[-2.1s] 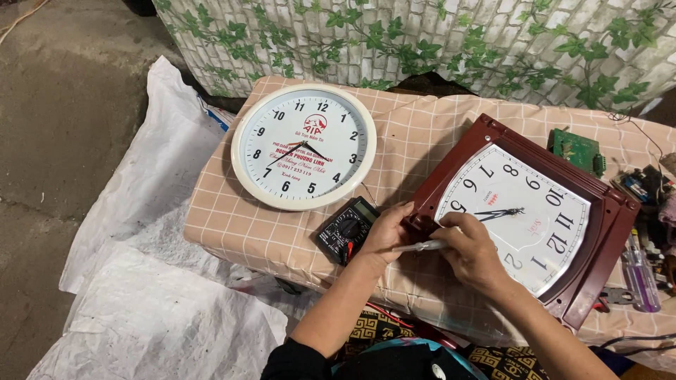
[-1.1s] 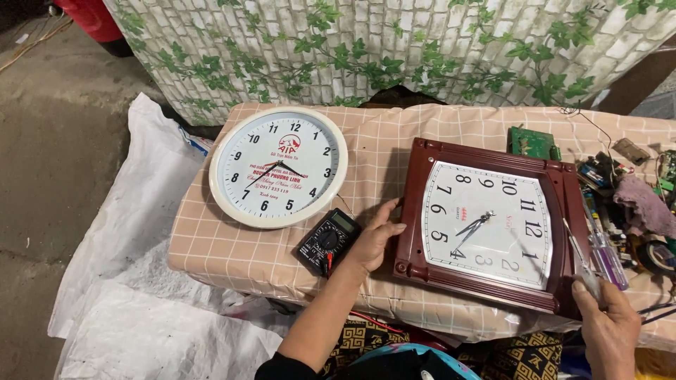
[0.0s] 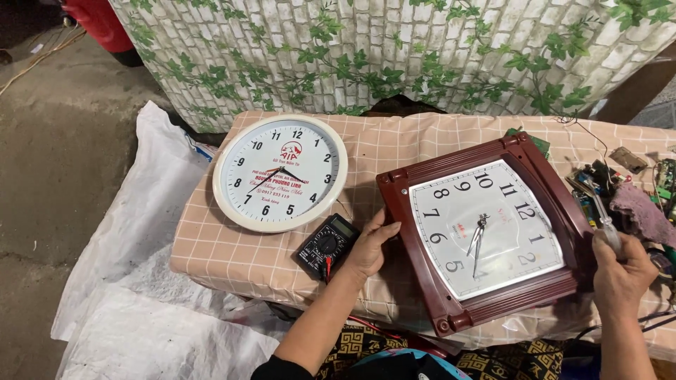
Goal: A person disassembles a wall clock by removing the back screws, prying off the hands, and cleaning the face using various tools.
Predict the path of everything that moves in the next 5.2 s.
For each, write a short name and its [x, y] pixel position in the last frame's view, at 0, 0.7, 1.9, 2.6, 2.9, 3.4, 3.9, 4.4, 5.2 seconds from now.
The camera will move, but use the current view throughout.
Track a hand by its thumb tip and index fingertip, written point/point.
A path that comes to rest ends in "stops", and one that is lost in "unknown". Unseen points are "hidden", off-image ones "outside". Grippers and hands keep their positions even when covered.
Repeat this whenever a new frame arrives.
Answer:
dark red square wall clock: [486, 227] [484, 233] [477, 234] [471, 233] stops
small clear-handled screwdriver: [606, 222] [595, 212] [490, 202] [407, 205] [405, 204] [406, 203] [405, 204] [398, 208] [397, 209]
left hand: [397, 225]/[397, 207] [392, 222]/[389, 216] stops
right hand: [598, 234]/[603, 234] [591, 220]/[597, 216] [501, 203]/[513, 197] [411, 198]/[417, 191] [412, 196]/[415, 193] [413, 198]/[414, 194] [413, 199]/[413, 197] [402, 202]/[403, 199] [404, 199]/[402, 195]

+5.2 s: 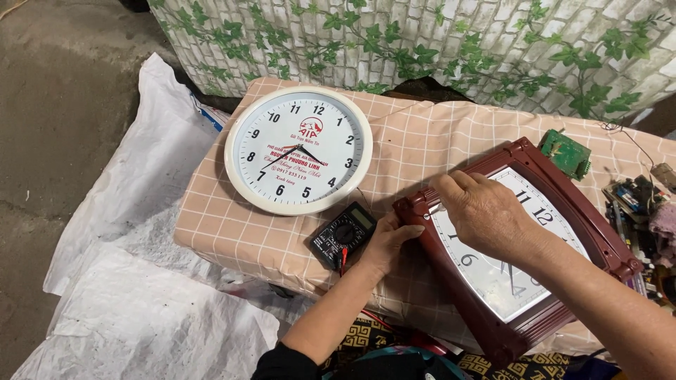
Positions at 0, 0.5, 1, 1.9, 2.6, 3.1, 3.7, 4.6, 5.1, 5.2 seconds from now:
right hand: [444, 198]/[442, 193] [453, 208]/[441, 203] [457, 201]/[448, 182] [443, 213]/[432, 205] [454, 208]/[447, 202] [451, 215]/[439, 205] [449, 214]/[454, 203] [455, 221]/[439, 215] [453, 212]/[454, 198] [456, 213]/[451, 200]

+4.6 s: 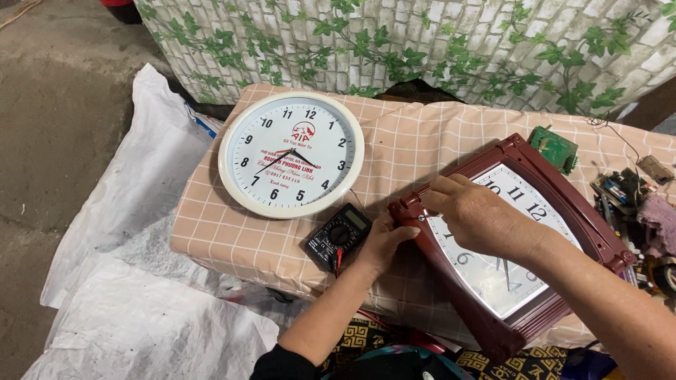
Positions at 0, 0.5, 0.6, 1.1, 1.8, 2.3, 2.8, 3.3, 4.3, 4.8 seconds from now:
dark red square wall clock: [504, 240] [506, 241] [506, 242] [504, 241] [503, 239] [540, 241] [537, 243] stops
small clear-handled screwdriver: [427, 214] [431, 214] [430, 215] [429, 213] [536, 234] [647, 299] [617, 305] [619, 305] [611, 294] [606, 288]
tiny silver screw: [420, 217] [421, 219] [421, 219] [421, 216] [423, 214] [423, 214] [422, 212] [421, 209] [420, 203] hidden
left hand: [424, 227]/[421, 215] [424, 229]/[422, 220] [424, 229]/[422, 221] [423, 229]/[421, 219] [415, 227]/[402, 199] [429, 226]/[418, 191] [440, 219]/[439, 211] [436, 219]/[428, 215] [439, 201]/[438, 201] [415, 232]/[419, 232]
right hand: [445, 218]/[429, 213] [442, 209]/[442, 196] [445, 210]/[440, 197] [444, 217]/[426, 203] [568, 252]/[560, 238] [661, 330]/[650, 325] [628, 313]/[619, 317] [629, 309]/[619, 315] [624, 306]/[613, 311] [616, 312]/[611, 322]

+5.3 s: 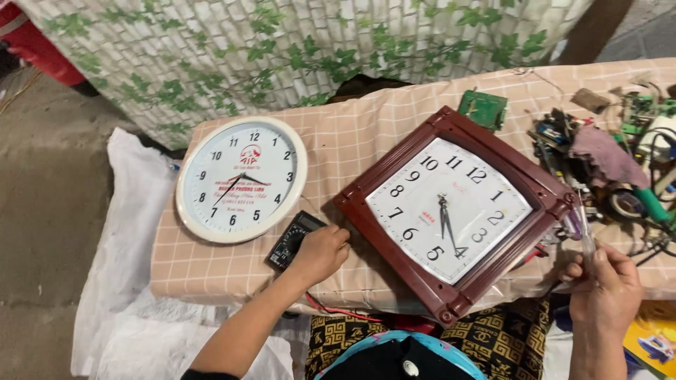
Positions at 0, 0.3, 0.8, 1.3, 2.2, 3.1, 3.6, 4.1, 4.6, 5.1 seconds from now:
dark red square wall clock: [449, 208] [449, 208] [449, 208] [447, 207] [382, 160] [422, 191] [429, 199] [435, 196] [399, 185] [405, 193]
small clear-handled screwdriver: [586, 237] [619, 235] [590, 241] [571, 243] [554, 203] hidden hidden hidden hidden hidden
pink cleaning cloth: [609, 156] [609, 156] [609, 156] [609, 156] [609, 156] [609, 156] [609, 156] [609, 156] [609, 156] [582, 139]
left hand: [347, 246]/[347, 239] [358, 244]/[350, 225] [364, 238]/[345, 223] [366, 224]/[350, 214] [287, 182]/[288, 177] [320, 188]/[333, 178] [328, 195]/[342, 179] [330, 197]/[344, 181] [292, 200]/[306, 182] [313, 205]/[325, 190]
right hand: [599, 250]/[603, 255] [621, 259]/[626, 257] [594, 262]/[596, 255] [577, 257]/[582, 251] [556, 223]/[557, 219] [586, 218]/[565, 207] [569, 243]/[558, 235] [573, 247]/[569, 229] [560, 226]/[554, 219] [589, 157]/[595, 130]

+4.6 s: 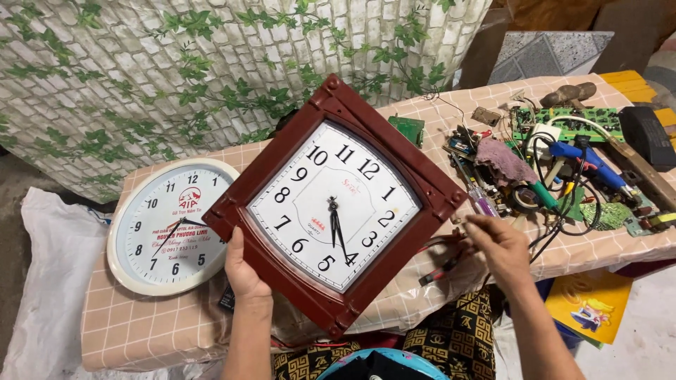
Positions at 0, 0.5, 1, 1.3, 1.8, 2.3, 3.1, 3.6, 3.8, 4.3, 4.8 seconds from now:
dark red square wall clock: [334, 206] [337, 211] [344, 216] [347, 216] [350, 216] stops
pink cleaning cloth: [505, 160] [487, 148] [501, 155] [544, 166] [453, 235] [447, 231] [443, 228] [442, 228] [440, 229] [438, 234] [420, 227]
left hand: [235, 234]/[249, 215] [254, 236]/[267, 220] [267, 238]/[275, 218] [271, 239]/[278, 220] [272, 245]/[275, 226] [275, 247]/[274, 227] [281, 253]/[277, 234] [284, 255]/[278, 240] [284, 257]/[275, 242] [281, 256]/[276, 240] [284, 254]/[275, 236]
right hand: [478, 223]/[473, 218] [491, 162]/[492, 140] [530, 148]/[517, 133] [585, 172]/[583, 152] [452, 214]/[456, 211] [440, 211]/[450, 211] [442, 207]/[449, 208] [443, 205]/[451, 208] [439, 206]/[448, 209] [442, 213]/[447, 213] [417, 235]/[423, 217]

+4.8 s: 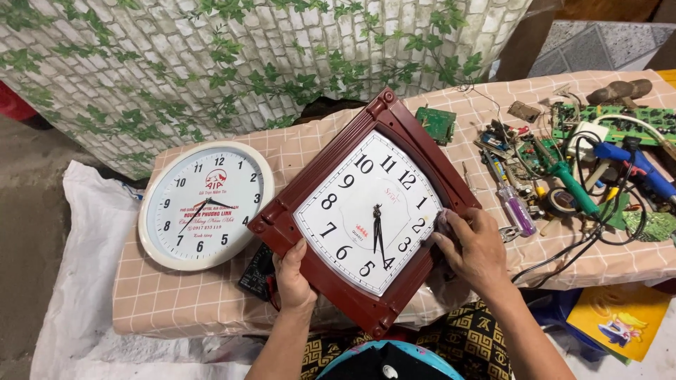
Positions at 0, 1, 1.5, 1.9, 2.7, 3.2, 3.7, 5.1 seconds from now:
dark red square wall clock: [370, 213] [370, 200] [370, 199] [371, 200] [373, 202] [375, 204] [377, 204] [392, 203]
pink cleaning cloth: [444, 225] [373, 297] [372, 297] [384, 295] [386, 301] [391, 305] [309, 226] [313, 240]
left hand: [303, 242]/[296, 223] [303, 232]/[295, 226] [301, 232]/[292, 224] [303, 232]/[292, 228] [303, 232]/[293, 226] [306, 235]/[296, 233] [323, 243]/[315, 245] [327, 250]/[312, 235]
right hand: [440, 233]/[447, 214] [383, 308]/[373, 296] [382, 307]/[373, 294] [392, 306]/[383, 290] [397, 311]/[385, 299] [398, 312]/[389, 299] [319, 236]/[309, 230] [325, 249]/[312, 243]

